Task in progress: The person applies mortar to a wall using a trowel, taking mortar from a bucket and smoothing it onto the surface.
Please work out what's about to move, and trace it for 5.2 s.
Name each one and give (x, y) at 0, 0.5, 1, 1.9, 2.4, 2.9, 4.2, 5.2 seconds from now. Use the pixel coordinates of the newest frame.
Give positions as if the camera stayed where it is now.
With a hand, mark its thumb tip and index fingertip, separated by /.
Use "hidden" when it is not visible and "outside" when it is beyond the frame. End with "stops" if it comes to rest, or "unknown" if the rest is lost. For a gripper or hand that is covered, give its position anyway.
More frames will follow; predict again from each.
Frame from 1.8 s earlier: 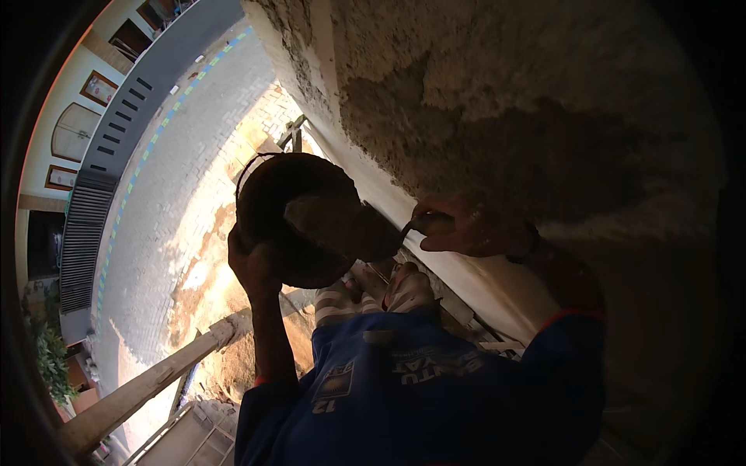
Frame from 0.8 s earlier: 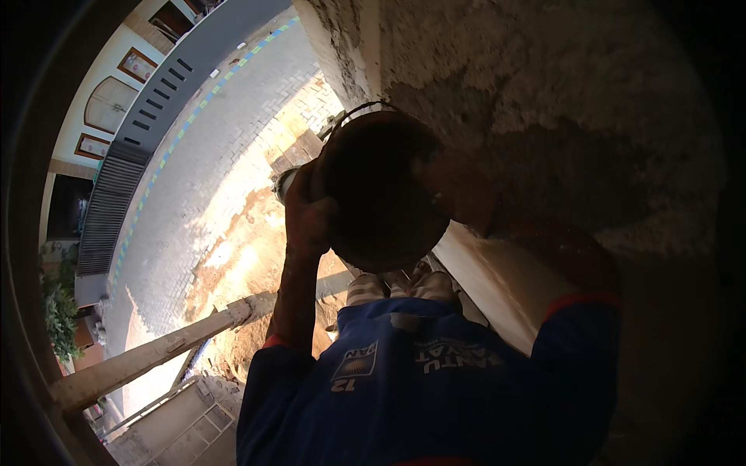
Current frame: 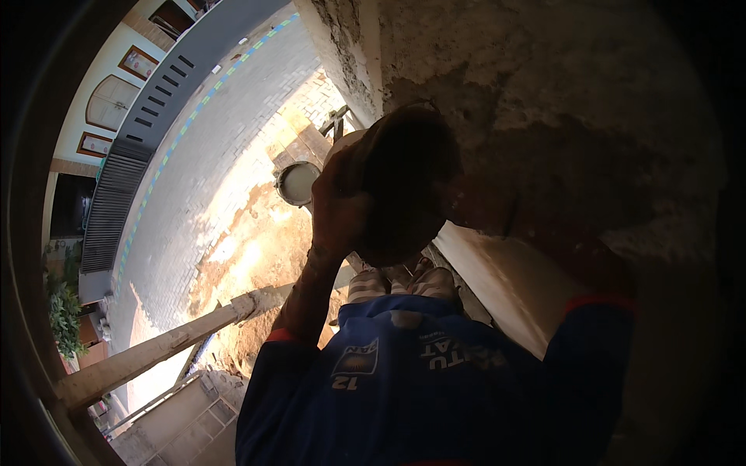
dark mortar-stained bucket: (396, 183) (382, 185) (352, 191) (367, 200) (361, 177) (358, 179) (358, 162) (292, 219)
steel trowel with wooden handle: hidden (396, 201) (389, 204) (435, 208) hidden hidden hidden (367, 132)
left hand: (363, 202)/(363, 149) (343, 205)/(330, 165) (322, 205)/(308, 182) (323, 222)/(311, 187) (324, 221)/(304, 183) (306, 206)/(291, 163) (327, 196)/(308, 158) (280, 247)/(262, 232)
right hand: (446, 209)/(432, 187) (433, 220)/(425, 207) (439, 225)/(429, 200) (464, 231)/(463, 213) (390, 221)/(378, 206) (424, 215)/(399, 192) (403, 215)/(393, 208) (403, 130)/(406, 121)

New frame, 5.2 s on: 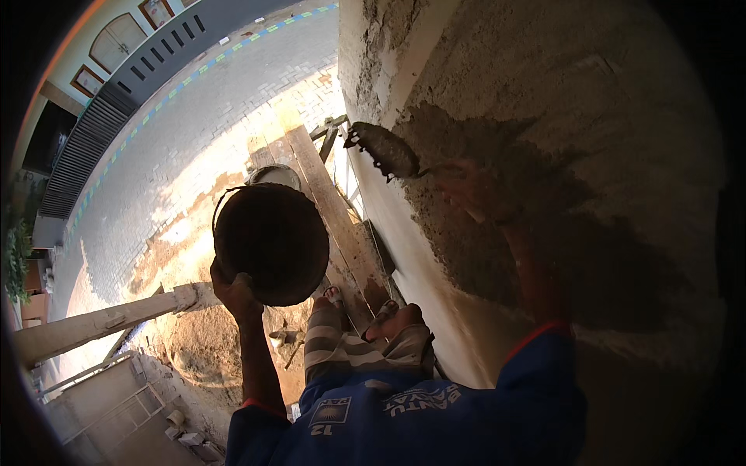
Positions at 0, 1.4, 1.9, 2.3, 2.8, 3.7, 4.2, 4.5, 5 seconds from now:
dark mortar-stained bucket: (272, 243) (358, 220) (405, 230) (401, 238) (399, 225) (367, 205) (294, 221) (261, 246) (284, 265)
steel trowel with wooden handle: (402, 162) hidden hidden hidden hidden hidden (363, 203) (343, 212) (550, 104)
left hand: (249, 276)/(229, 249) (283, 258)/(270, 187) (331, 261)/(315, 191) (344, 276)/(334, 203) (358, 275)/(340, 200) (329, 257)/(300, 206) (268, 258)/(243, 230) (243, 284)/(221, 261) (265, 294)/(245, 272)
right hand: (451, 176)/(453, 163) (413, 285)/(396, 269) (445, 268)/(431, 245) (458, 274)/(450, 250) (468, 239)/(462, 209) (396, 273)/(386, 260) (418, 243)/(419, 223) (409, 221)/(406, 205) (542, 111)/(547, 101)

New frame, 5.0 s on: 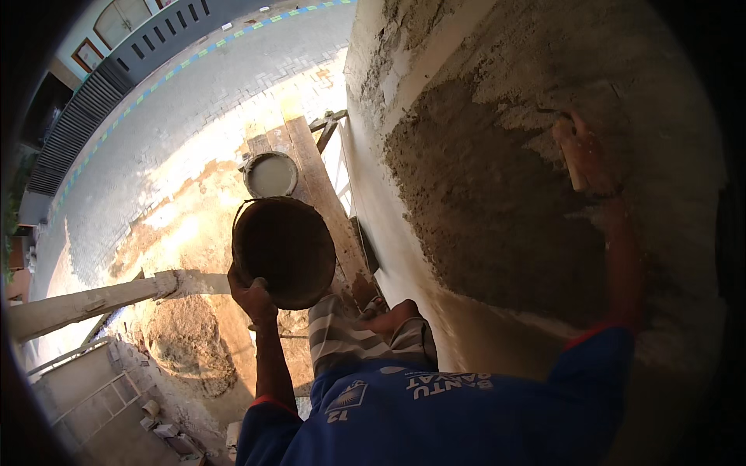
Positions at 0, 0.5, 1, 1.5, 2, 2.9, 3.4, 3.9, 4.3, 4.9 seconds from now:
dark mortar-stained bucket: (283, 252) (346, 208) (412, 178) (422, 194) (429, 194) (448, 180) (456, 177) (428, 170) (466, 190) (478, 172)
steel trowel with wooden handle: (559, 120) (396, 246) hidden hidden hidden hidden hidden (505, 206) hidden hidden
left hand: (262, 281)/(242, 256) (299, 253)/(278, 208) (325, 236)/(305, 169) (322, 224)/(319, 139) (339, 221)/(332, 133) (394, 220)/(378, 150) (407, 231)/(396, 140) (373, 244)/(347, 151) (384, 259)/(369, 154) (383, 241)/(380, 118)
right hand: (552, 125)/(556, 116) (417, 284)/(406, 279) (355, 236)/(350, 215) (468, 238)/(457, 212) (466, 266)/(456, 237) (467, 227)/(463, 184) (459, 221)/(468, 198) (497, 292)/(483, 256) (532, 230)/(534, 201) (582, 198)/(603, 169)

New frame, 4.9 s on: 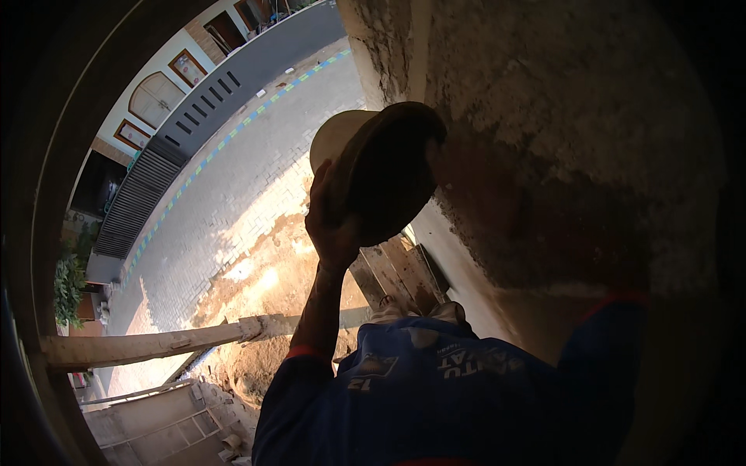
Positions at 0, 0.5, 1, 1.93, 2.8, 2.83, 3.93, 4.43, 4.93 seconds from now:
dark mortar-stained bucket: (380, 171) (397, 177) (349, 188) (319, 265) (372, 193) (369, 193) (370, 185) (385, 175) (380, 173)
steel trowel with wooden handle: hidden hidden (386, 187) (512, 97) hidden hidden (419, 133) (420, 170) (421, 200)
left hand: (351, 210)/(331, 167) (364, 211)/(352, 164) (321, 214)/(303, 194) (301, 286)/(284, 271) (337, 237)/(316, 207) (335, 236)/(314, 205) (353, 222)/(333, 181) (363, 220)/(338, 179) (345, 220)/(319, 184)
right hand: (458, 158)/(457, 135) (421, 224)/(412, 213) (417, 210)/(416, 203) (507, 121)/(514, 106) (367, 231)/(366, 222) (371, 233)/(368, 223) (481, 205)/(467, 192) (459, 200)/(446, 195) (469, 221)/(452, 203)

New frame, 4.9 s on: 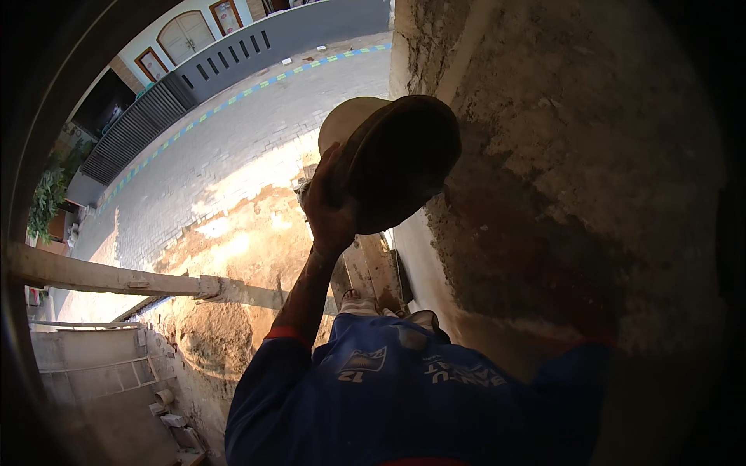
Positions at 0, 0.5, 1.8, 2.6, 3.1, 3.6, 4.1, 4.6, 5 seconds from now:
dark mortar-stained bucket: (393, 161) (391, 171) (305, 253) (288, 370) (325, 335) stops
steel trowel with wooden handle: (423, 199) (415, 223) (467, 224) (420, 263) (445, 280) (464, 295) (462, 315) (455, 291) (441, 295)
left hand: (347, 194)/(335, 150) (360, 198)/(354, 151) (297, 280)/(285, 283) (299, 386)/(304, 396) (351, 394)/(347, 398) (338, 364)/(333, 364) (315, 340)/(311, 336) (297, 326)/(295, 321) (288, 328)/(286, 326)
right hand: (466, 230)/(455, 208) (428, 235)/(417, 220) (483, 236)/(488, 230) (433, 266)/(432, 253) (452, 282)/(452, 271) (476, 299)/(480, 292) (472, 322)/(478, 321) (459, 288)/(465, 289) (447, 287)/(452, 290)

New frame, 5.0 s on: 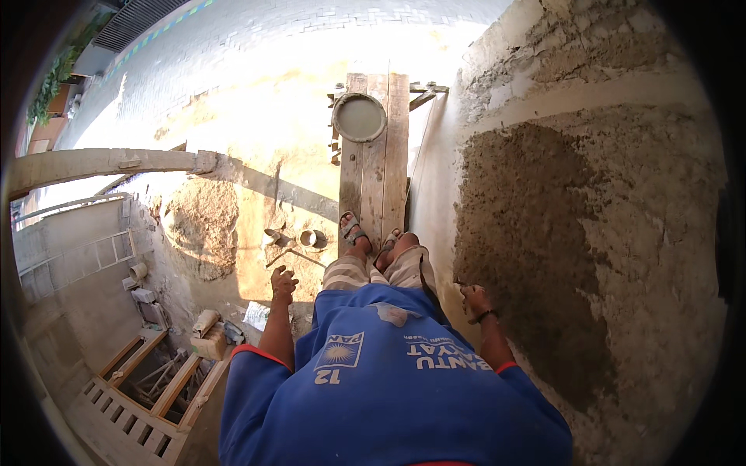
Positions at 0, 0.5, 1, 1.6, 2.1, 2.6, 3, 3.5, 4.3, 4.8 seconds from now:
steel trowel with wooden handle: (455, 292) (464, 245) (461, 264) (434, 294) (427, 285) (426, 304) (417, 305) (420, 287) (419, 188) (409, 187)
bucket full of grey mortar: (359, 118) (359, 118) (359, 118) (359, 118) (357, 118) (364, 120) (385, 149) (394, 168) (388, 176) (391, 178)
left hand: (288, 272)/(285, 265) (294, 246)/(288, 239) (334, 195)/(332, 190) (337, 130)/(327, 123) (344, 100)/(338, 89) (373, 126)/(362, 129) (385, 149)/(380, 153) (391, 177)/(391, 181) (362, 183)/(360, 180) (362, 186)/(364, 181)
right hand: (463, 289)/(465, 292) (469, 252)/(472, 254) (462, 285)/(466, 284) (441, 307)/(440, 312) (434, 296)/(431, 305) (426, 319)/(425, 324) (416, 322)/(420, 323) (417, 308)/(422, 304) (405, 203)/(413, 201) (400, 206)/(407, 200)

